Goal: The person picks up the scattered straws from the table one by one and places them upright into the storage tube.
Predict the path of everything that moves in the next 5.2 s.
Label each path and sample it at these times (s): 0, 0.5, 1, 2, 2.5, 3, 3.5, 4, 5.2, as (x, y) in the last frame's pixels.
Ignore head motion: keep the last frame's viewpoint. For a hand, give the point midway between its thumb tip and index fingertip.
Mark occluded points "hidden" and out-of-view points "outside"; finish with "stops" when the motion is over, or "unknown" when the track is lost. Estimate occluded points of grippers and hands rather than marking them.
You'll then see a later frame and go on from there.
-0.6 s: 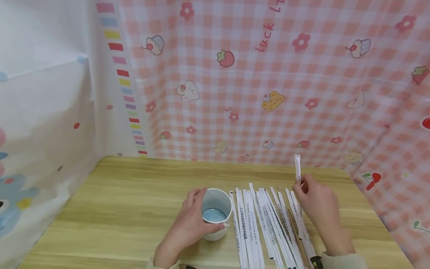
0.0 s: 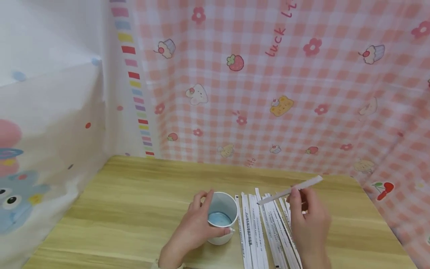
white paper-wrapped straw: (290, 191) (275, 196) (236, 204) (236, 206) (230, 192) stops
white paper-wrapped straw: (313, 237) (313, 237) (313, 237) (313, 237) (313, 237) (313, 237) (313, 237) (307, 235) (318, 199)
right hand: (289, 186) (273, 194) (237, 202) (234, 215) (250, 205) (289, 204) (302, 220) (299, 228) (312, 193)

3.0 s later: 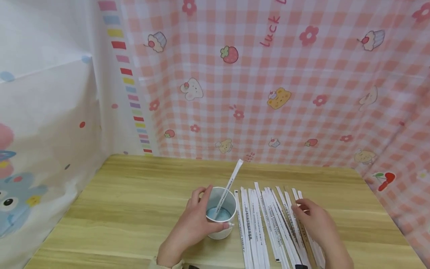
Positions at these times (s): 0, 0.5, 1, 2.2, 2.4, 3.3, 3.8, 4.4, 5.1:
white paper-wrapped straw: (312, 230) (312, 230) (307, 228) (317, 193) (316, 186) (254, 199) (229, 199) (223, 200) (208, 217)
right hand: (289, 198) (303, 214) (299, 222) (311, 187) (309, 183) (239, 196) (225, 199) (223, 205) (235, 204)

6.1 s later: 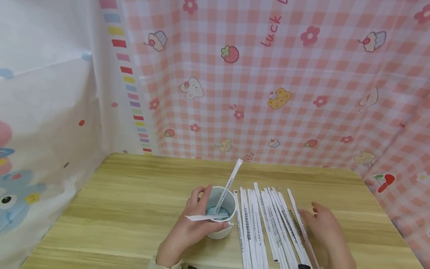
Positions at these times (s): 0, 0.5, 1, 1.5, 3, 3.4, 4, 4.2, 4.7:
white paper-wrapped straw: (302, 227) (302, 227) (299, 227) (292, 226) (309, 187) (280, 194) (234, 197) (231, 197) (230, 199)
right hand: (300, 201) (301, 215) (294, 219) (286, 220) (288, 188) (259, 193) (230, 201) (227, 203) (228, 210)

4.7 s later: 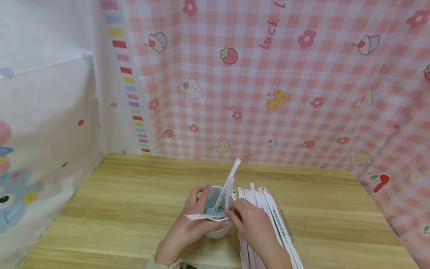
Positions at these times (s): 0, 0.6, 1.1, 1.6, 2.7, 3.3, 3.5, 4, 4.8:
white paper-wrapped straw: (228, 199) (226, 187) stops
brown paper-wrapped straw: (286, 226) (286, 226) (286, 226) (286, 226) (284, 224) (301, 209) (301, 195) (300, 180) (245, 192)
right hand: (226, 209) (269, 197) (295, 207) (291, 219) (284, 224) (293, 204) (294, 195) (288, 186) (236, 198)

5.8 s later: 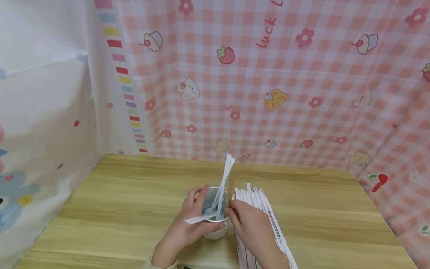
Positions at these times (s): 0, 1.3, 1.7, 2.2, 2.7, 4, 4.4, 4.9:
brown paper-wrapped straw: (232, 200) (223, 192) stops
white paper-wrapped straw: (277, 229) (277, 229) (277, 229) (277, 229) (277, 229) (290, 218) (282, 198) (271, 191)
right hand: (227, 209) (284, 194) (289, 203) (288, 217) (282, 222) (282, 205) (277, 191) (260, 192)

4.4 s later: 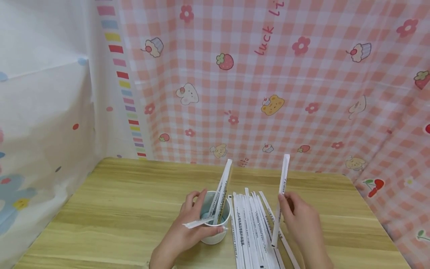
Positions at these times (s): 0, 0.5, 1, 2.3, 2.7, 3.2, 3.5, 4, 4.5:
white paper-wrapped straw: (280, 202) (269, 195) (242, 199) (229, 201) (221, 190) stops
white paper-wrapped straw: (278, 229) (278, 229) (278, 229) (278, 229) (278, 229) (278, 229) (278, 229) (277, 228) (269, 227)
right hand: (275, 194) (258, 196) (235, 201) (227, 213) (247, 204) (273, 205) (276, 209) (271, 219) (267, 225)

